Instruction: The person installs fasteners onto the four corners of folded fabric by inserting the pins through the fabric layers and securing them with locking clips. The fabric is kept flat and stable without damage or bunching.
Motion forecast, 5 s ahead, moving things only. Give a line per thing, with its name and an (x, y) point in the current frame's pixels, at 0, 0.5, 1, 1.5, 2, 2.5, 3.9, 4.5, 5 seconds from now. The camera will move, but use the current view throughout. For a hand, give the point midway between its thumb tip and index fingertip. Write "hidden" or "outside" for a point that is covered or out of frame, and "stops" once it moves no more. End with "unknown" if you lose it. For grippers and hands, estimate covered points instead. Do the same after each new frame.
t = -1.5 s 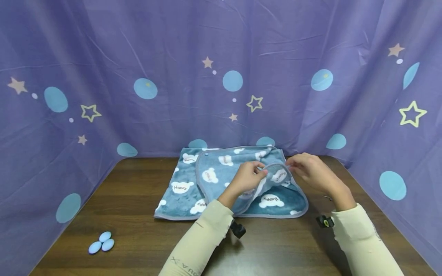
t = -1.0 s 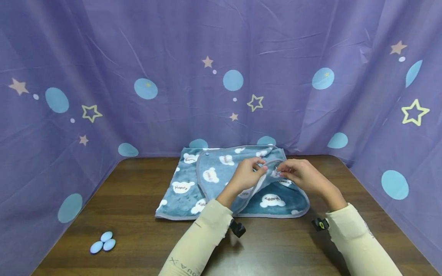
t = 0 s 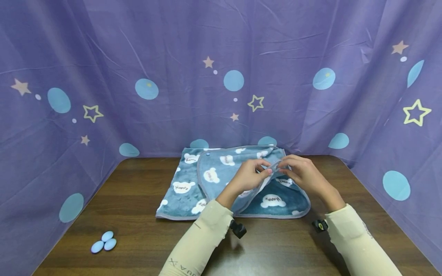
light blue round locking cap: (107, 236) (107, 236) (107, 236) (107, 236) (107, 236) (107, 236) (107, 236) (118, 223) (119, 217)
left hand: (268, 169) (267, 169) (266, 172) (231, 179) (193, 195) (157, 204) (107, 228) (117, 224) (117, 217)

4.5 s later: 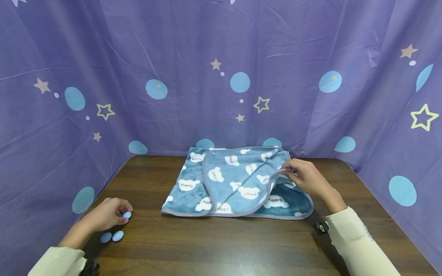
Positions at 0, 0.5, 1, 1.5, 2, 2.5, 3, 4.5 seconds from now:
light blue round locking cap: (126, 215) (127, 210) (137, 190) (161, 172) (192, 164) (222, 168) (243, 168) (272, 169)
left hand: (125, 217) (125, 211) (134, 192) (158, 172) (189, 163) (219, 166) (240, 167) (268, 168)

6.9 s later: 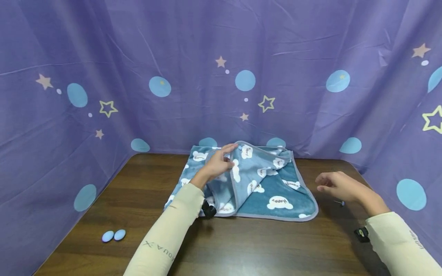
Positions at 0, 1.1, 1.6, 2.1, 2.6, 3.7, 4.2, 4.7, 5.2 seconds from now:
small blue-headed pin: (341, 203) (343, 203) (341, 203) (338, 199) (330, 196) (315, 194) (313, 192) hidden hidden
left hand: (231, 154) (206, 165) (207, 166) (226, 168) (258, 193) (279, 217) (276, 217) (284, 213) (289, 204)
right hand: (311, 186) (334, 205) (334, 204) (331, 200) (324, 198) (310, 196) (308, 195) (306, 191) (300, 180)

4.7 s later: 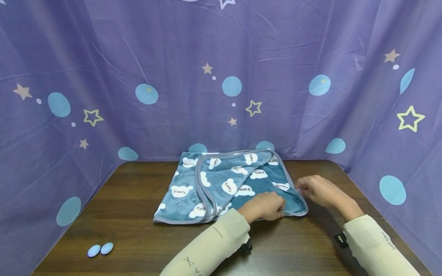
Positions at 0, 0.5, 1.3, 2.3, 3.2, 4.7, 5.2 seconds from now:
left hand: (275, 214) (279, 205) (264, 175) (265, 164) (266, 166) (202, 184) (168, 201)
right hand: (295, 192) (289, 182) (275, 167) (275, 170) (272, 165) (272, 169) (272, 170)

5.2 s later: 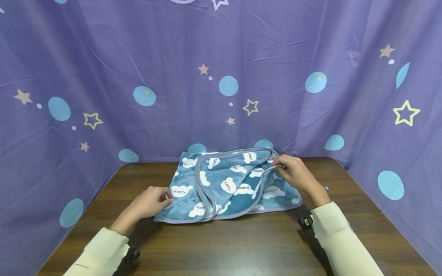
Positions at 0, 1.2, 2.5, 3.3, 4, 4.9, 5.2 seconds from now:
light blue round locking cap: (96, 250) (96, 250) (108, 237) (136, 199) (182, 171) (236, 165) (248, 163)
left hand: (168, 200) (115, 237) (109, 239) (138, 198) (179, 171) (233, 164) (244, 162)

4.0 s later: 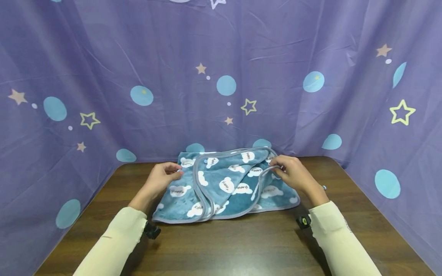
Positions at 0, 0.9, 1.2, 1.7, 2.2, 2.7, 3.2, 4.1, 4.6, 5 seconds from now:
light blue round locking cap: (180, 171) (234, 164) (246, 163) (257, 163) (259, 162) (259, 162) (259, 162) (262, 167) hidden hidden
left hand: (177, 171) (231, 164) (242, 161) (253, 161) (255, 161) (255, 162) (255, 163) (258, 167) (259, 172) (261, 180)

